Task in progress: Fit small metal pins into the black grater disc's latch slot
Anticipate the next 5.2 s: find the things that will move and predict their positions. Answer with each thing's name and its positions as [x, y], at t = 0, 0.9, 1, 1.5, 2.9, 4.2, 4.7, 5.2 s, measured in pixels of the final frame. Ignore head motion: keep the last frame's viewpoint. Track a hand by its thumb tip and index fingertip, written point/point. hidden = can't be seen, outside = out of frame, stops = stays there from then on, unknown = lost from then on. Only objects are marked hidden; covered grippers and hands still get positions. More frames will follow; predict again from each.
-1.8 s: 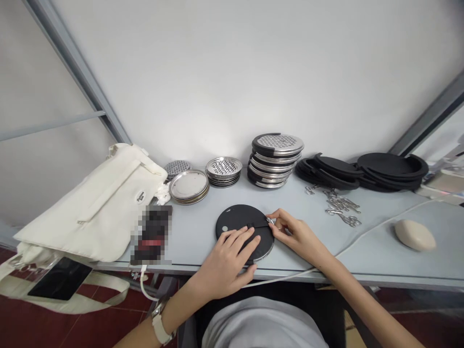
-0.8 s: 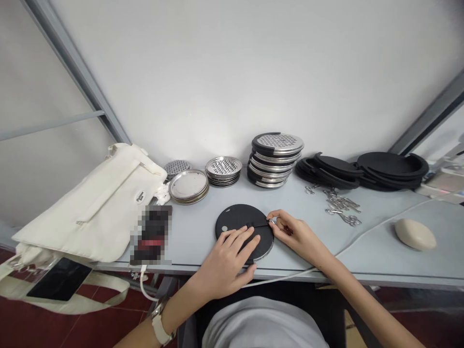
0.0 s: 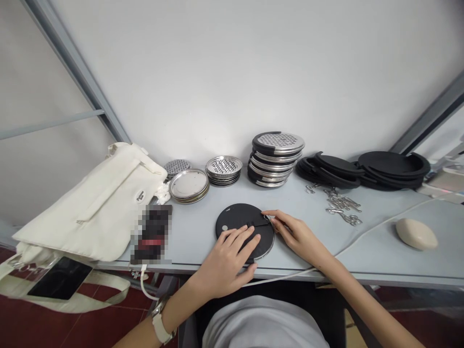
right hand: [274, 220]/[262, 216] [272, 223]/[261, 217] [272, 222]/[261, 217] [272, 221]/[264, 220] [275, 216]/[271, 220] [272, 219]/[266, 218] stops

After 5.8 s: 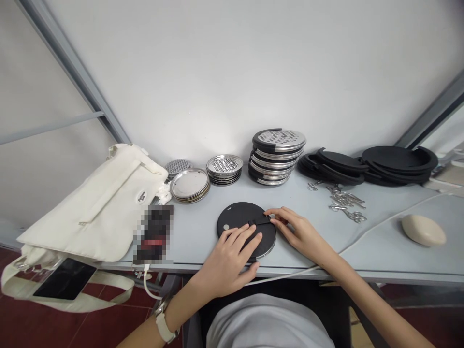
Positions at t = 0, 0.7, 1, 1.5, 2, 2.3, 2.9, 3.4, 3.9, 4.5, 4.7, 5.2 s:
right hand: [274, 219]/[264, 216] [274, 218]/[265, 217] [277, 218]/[267, 210] [278, 215]/[276, 216] [276, 215]/[272, 218] [277, 216]/[271, 217] [275, 219]/[265, 214] stops

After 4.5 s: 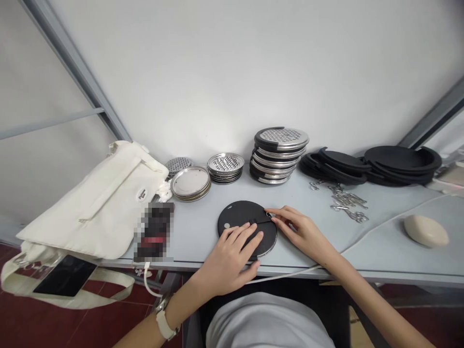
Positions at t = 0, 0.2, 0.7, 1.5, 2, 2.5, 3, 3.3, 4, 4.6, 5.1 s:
right hand: [274, 218]/[264, 212] [274, 219]/[263, 213] [274, 219]/[265, 213] [275, 220]/[268, 218] [276, 217]/[266, 214] [275, 220]/[266, 214] [276, 219]/[268, 215] [275, 219]/[267, 214] [276, 219]/[270, 218] [275, 217]/[276, 221] [278, 216]/[276, 220]

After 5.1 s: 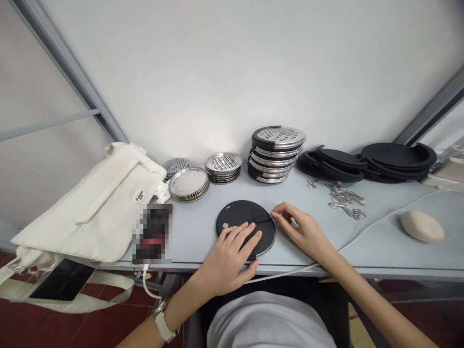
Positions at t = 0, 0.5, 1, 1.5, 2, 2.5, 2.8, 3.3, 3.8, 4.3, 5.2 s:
right hand: [276, 215]/[274, 219] [275, 213]/[273, 215] [275, 216]/[266, 214] stops

